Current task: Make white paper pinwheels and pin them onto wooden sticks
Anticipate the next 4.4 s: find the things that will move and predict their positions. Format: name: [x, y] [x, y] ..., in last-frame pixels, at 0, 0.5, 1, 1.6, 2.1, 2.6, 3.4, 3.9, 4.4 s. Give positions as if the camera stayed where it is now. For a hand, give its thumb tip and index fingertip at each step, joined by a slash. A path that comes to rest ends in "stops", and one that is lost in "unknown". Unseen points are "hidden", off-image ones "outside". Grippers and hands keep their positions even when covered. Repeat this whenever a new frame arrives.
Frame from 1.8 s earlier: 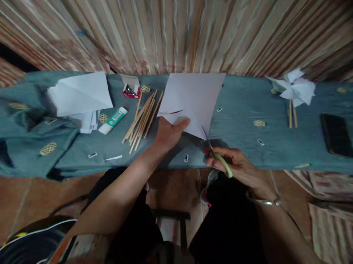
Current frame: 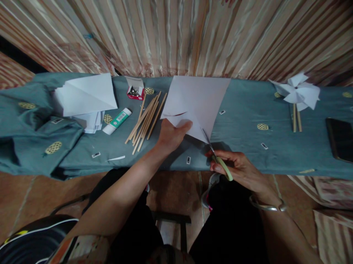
white paper square with diagonal slits: [194, 109] [194, 108] [197, 112] [196, 112] [199, 116] [199, 116] [201, 119] stops
left hand: [191, 122]/[188, 117] [189, 123]/[187, 117] [194, 126]/[192, 120] [192, 126]/[192, 120] [196, 131]/[195, 128] [195, 130]/[195, 128] [197, 133]/[198, 130] stops
right hand: [209, 168]/[204, 159] [208, 167]/[204, 158] [208, 166]/[203, 157] [208, 166]/[203, 157] [208, 166]/[203, 159] [207, 168]/[205, 163] [207, 166]/[208, 164] [207, 164]/[206, 159] [206, 164]/[211, 165]

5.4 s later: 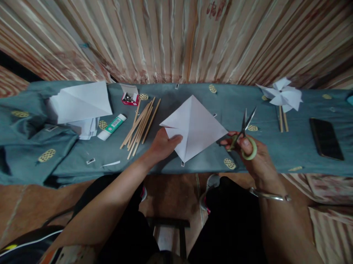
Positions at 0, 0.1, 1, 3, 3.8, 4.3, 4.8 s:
white paper square with diagonal slits: [191, 128] [196, 134] [204, 121] [179, 109] stops
green-handled scissors: [243, 133] [239, 133] [236, 130] [201, 154] stops
left hand: [181, 137]/[182, 135] [183, 139]/[185, 139] [191, 131]/[194, 130] [183, 124]/[174, 109] [183, 124]/[177, 108] [184, 125]/[176, 108] [183, 126]/[180, 116]
right hand: [237, 139]/[228, 136] [236, 137]/[224, 135] [221, 130]/[224, 130] [200, 163]/[190, 160] [202, 163]/[190, 160] [199, 164]/[190, 161] [195, 166]/[190, 161]

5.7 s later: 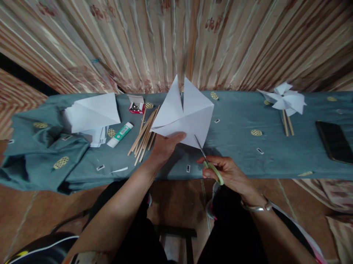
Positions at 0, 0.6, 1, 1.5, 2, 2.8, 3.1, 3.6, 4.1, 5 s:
white paper square with diagonal slits: [184, 115] [188, 119] [190, 122] [190, 122] [193, 125] [194, 125] [194, 127] [180, 118] [201, 141] [198, 128]
green-handled scissors: [206, 159] [207, 159] [206, 158] [206, 157] [207, 157] [208, 158] [207, 158] [218, 166] [241, 138] [227, 135]
left hand: [187, 133]/[186, 128] [191, 137]/[187, 130] [192, 139]/[189, 130] [193, 139]/[190, 132] [194, 143]/[191, 136] [195, 144]/[191, 138] [195, 144]/[190, 136] [180, 131]/[178, 121] [192, 150]/[194, 144] [203, 138]/[196, 133]
right hand: [201, 175]/[198, 167] [201, 173]/[197, 166] [199, 173]/[198, 165] [199, 173]/[198, 166] [199, 172]/[197, 166] [198, 170]/[199, 167] [199, 169]/[197, 166] [215, 177]/[209, 172] [224, 145]/[227, 138] [209, 140]/[216, 136]

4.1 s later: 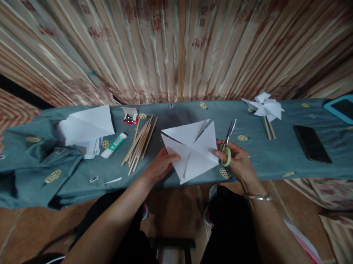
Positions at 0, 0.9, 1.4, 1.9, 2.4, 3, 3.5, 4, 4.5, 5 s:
white paper square with diagonal slits: [191, 149] [188, 136] [174, 118] [178, 120] [179, 121] [180, 123] [180, 124] [179, 123] [179, 124] [181, 125]
green-handled scissors: [226, 144] [214, 142] [203, 160] [198, 158] [198, 161] stops
left hand: [183, 158]/[184, 152] [193, 146]/[187, 141] [179, 129]/[174, 121] [182, 132]/[179, 125] [182, 132]/[177, 124] [183, 135]/[180, 133] [183, 136]/[180, 133] [182, 136]/[178, 132] [181, 136]/[178, 132] [183, 138]/[180, 133]
right hand: [212, 152]/[215, 145] [198, 147]/[205, 144] [197, 166]/[194, 167] [193, 164]/[190, 168] [193, 168]/[190, 169] [193, 169]/[191, 170] [193, 168]/[191, 170] [192, 171]/[190, 170] stops

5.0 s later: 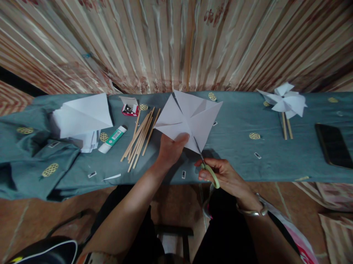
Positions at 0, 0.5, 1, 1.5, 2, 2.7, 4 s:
white paper square with diagonal slits: [187, 120] [188, 122] [189, 122] [190, 125] [192, 126] [195, 129] [193, 130]
left hand: [188, 135]/[185, 129] [190, 137]/[186, 132] [190, 137]/[187, 134] [191, 139]/[187, 133] [193, 142]/[190, 135] [196, 144]/[193, 138] [196, 146]/[193, 139]
right hand: [197, 176]/[195, 170] [196, 175]/[196, 170] [196, 175]/[196, 170] [197, 174]/[196, 169] [197, 176]/[197, 169] [198, 176]/[207, 175] [197, 178]/[205, 176]

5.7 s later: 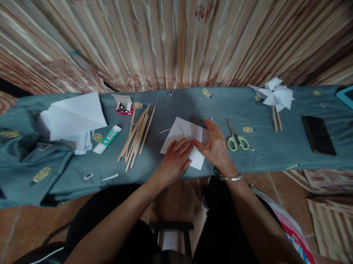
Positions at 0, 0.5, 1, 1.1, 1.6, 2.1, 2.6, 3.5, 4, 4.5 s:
green and white glue stick: [110, 138] [110, 138] [110, 138] [110, 138] [110, 138] [110, 138] [113, 139] [208, 143] [208, 132] [201, 133]
white glue stick cap: [99, 149] [99, 149] [99, 149] [99, 149] [99, 149] [99, 149] [99, 150] [172, 163] [157, 141] [156, 137]
left hand: [191, 161]/[195, 148] [191, 162]/[193, 149] [191, 162]/[193, 148] [191, 162]/[193, 148] [191, 163]/[193, 149] [148, 141]/[148, 127] [108, 148]/[107, 143] [179, 164]/[178, 154] [159, 143]/[162, 134] [158, 141]/[161, 131]
right hand: [194, 138]/[205, 121] [201, 134]/[209, 119] [214, 130]/[217, 118] [212, 134]/[212, 123] [194, 153]/[192, 145] [191, 149]/[188, 140] [193, 147]/[190, 139] [205, 144]/[202, 146] [205, 132]/[203, 134] [195, 135]/[196, 134]

